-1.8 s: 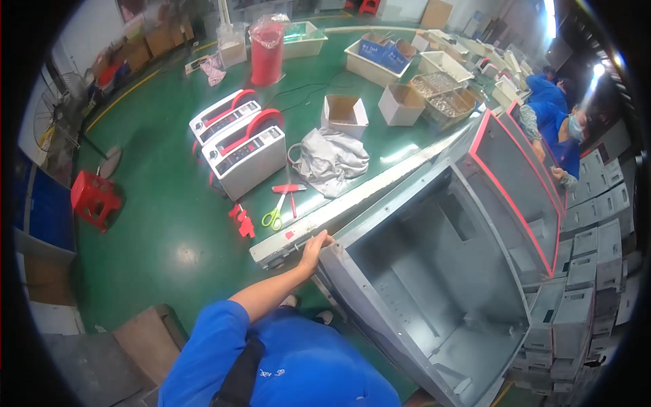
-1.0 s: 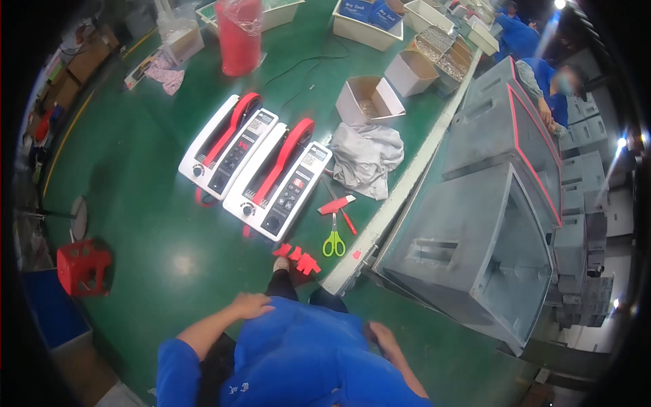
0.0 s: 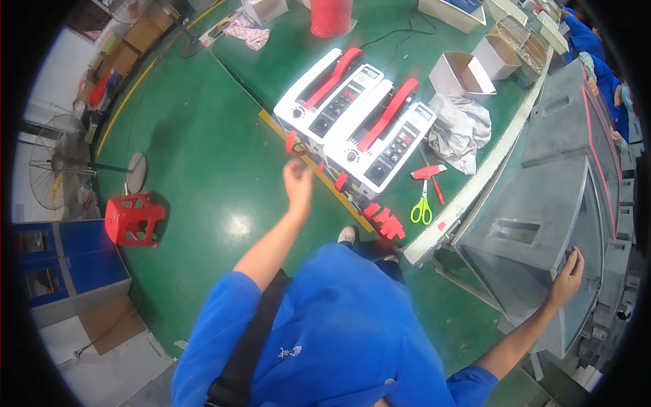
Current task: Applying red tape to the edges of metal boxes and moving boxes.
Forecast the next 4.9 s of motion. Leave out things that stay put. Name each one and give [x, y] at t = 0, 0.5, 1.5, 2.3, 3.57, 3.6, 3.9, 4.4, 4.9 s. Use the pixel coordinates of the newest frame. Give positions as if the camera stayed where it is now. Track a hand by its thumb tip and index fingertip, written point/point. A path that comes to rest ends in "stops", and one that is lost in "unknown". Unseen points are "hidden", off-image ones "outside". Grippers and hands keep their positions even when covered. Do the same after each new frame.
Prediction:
red tape strip: [292, 141] [277, 141] [472, 393] [577, 350] [566, 338] stops
left hand: [310, 168]/[300, 162] [280, 150]/[280, 153] [420, 357]/[424, 351] [528, 238]/[525, 235] [531, 215]/[528, 214] [531, 216]/[528, 215] [533, 215]/[531, 213] [536, 219]/[534, 217] [535, 220]/[534, 219]
right hand: [575, 254]/[575, 247] [571, 249]/[571, 245] [478, 373]/[481, 371] [569, 364]/[568, 363] [563, 350]/[562, 349] stops

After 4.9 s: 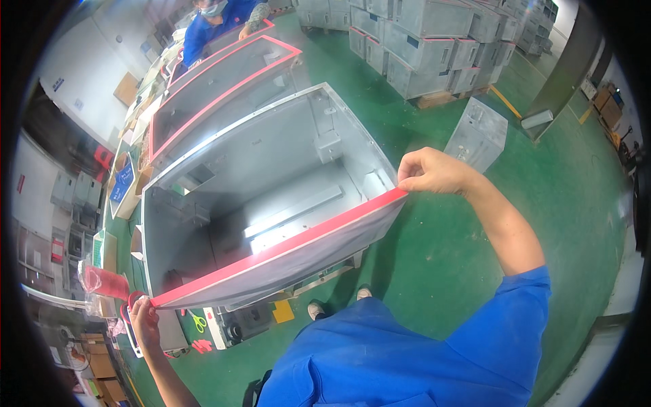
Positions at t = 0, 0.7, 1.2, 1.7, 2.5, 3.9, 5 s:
red tape strip: [282, 247] [281, 247] [277, 250] [271, 253] [257, 260] [226, 273] [191, 288]
left hand: [144, 299]/[145, 300] [145, 300]/[146, 301] [145, 301]/[145, 302] [146, 300]/[147, 301] [153, 302]/[153, 301] [158, 299]/[159, 300] [159, 297]/[161, 300]
right hand: [402, 188]/[405, 185] [403, 188]/[406, 184] [405, 187]/[408, 185] [409, 177]/[409, 173] [413, 176]/[417, 168] [330, 243]/[311, 222] [227, 296]/[204, 276]

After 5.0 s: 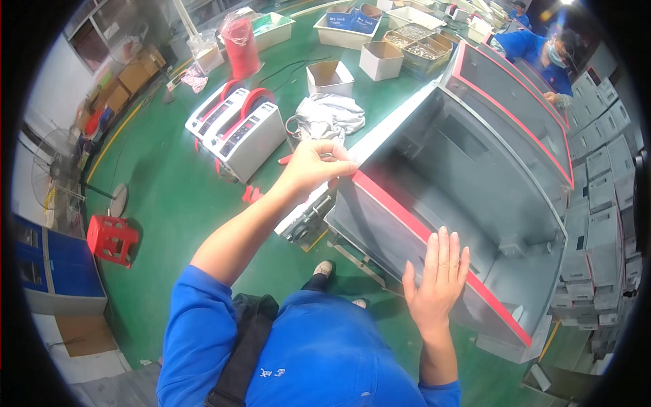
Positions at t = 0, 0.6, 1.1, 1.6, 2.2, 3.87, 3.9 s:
gray open metal box: [448, 214] [448, 214] [448, 214] [448, 214] [448, 214] [462, 246] [462, 245]
red tape strip: [422, 232] [420, 230] [420, 230] [430, 241] [453, 272] [475, 330] [475, 330]
left hand: [355, 169]/[350, 171] [357, 172]/[349, 170] [356, 174]/[347, 170] [320, 170]/[320, 152] [340, 173]/[350, 163] [370, 264]/[422, 241] [369, 254]/[418, 237]
right hand: [416, 263]/[436, 236] [418, 262]/[437, 237] [420, 261]/[438, 237] [373, 228]/[387, 200] [465, 303]/[483, 291] [333, 308]/[334, 297] [340, 304]/[338, 295]

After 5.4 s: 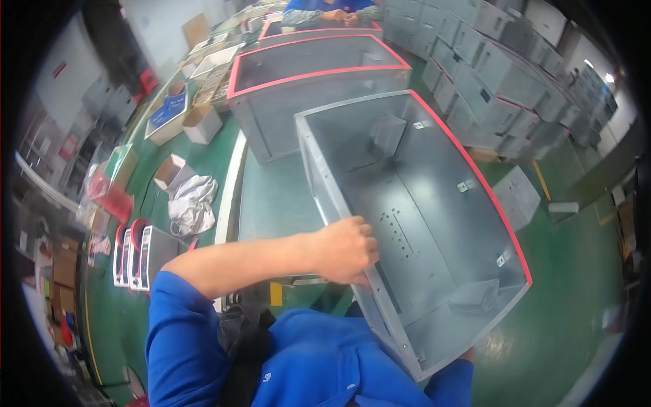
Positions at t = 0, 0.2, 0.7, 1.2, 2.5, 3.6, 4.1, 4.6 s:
gray open metal box: [412, 229] [378, 214] [322, 204] [326, 193] stops
red tape strip: hidden hidden hidden [124, 305] [146, 330] [363, 248] [360, 239] [362, 240]
left hand: [361, 287]/[357, 260] [354, 294]/[349, 274] [386, 266]/[371, 243] [303, 319]/[296, 302] [168, 334]/[169, 331] [177, 271]/[178, 273] [166, 256]/[165, 259] [170, 254]/[170, 260]
right hand: [447, 316]/[439, 307] [452, 296]/[442, 289] [455, 238]/[444, 236] [396, 267]/[392, 272] [162, 335]/[158, 325] [491, 208]/[489, 206] [479, 207]/[480, 208] [478, 210]/[480, 211]

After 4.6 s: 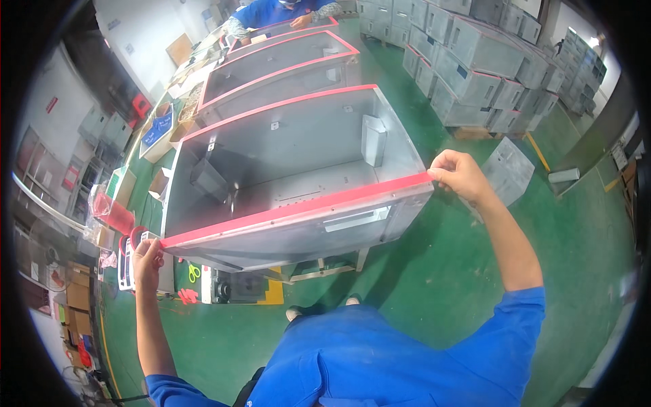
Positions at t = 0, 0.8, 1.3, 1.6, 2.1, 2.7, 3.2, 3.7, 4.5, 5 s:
right hand: [431, 171]/[435, 173] [426, 180]/[431, 183] stops

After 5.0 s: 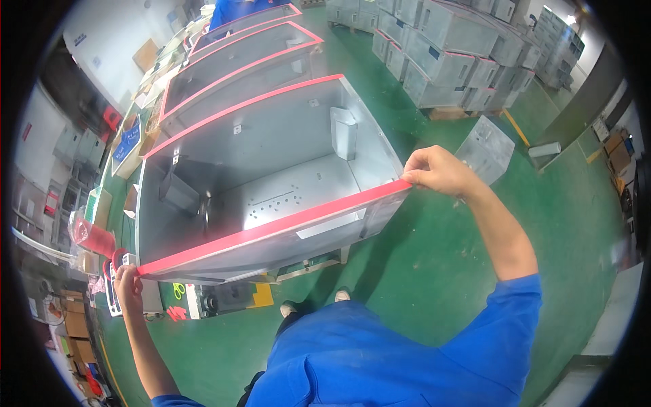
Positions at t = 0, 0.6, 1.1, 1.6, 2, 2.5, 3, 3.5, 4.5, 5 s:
red tape strip: [275, 226] [275, 226] [274, 227] [266, 232] [255, 237] [249, 238] [244, 239] [236, 242] [216, 249] [209, 251]
left hand: [130, 266]/[130, 271] [131, 266]/[130, 272] [130, 265]/[130, 272] [132, 267]/[132, 272] [139, 270]/[137, 274] [140, 269]/[138, 274] stops
right hand: [405, 178]/[409, 179] [406, 178]/[408, 179] [405, 178]/[411, 178] [411, 168]/[411, 169] [413, 173]/[415, 172] [417, 172]/[418, 173] [425, 173]/[429, 168] [332, 218]/[333, 200] [312, 237]/[298, 215] [254, 256]/[240, 232]

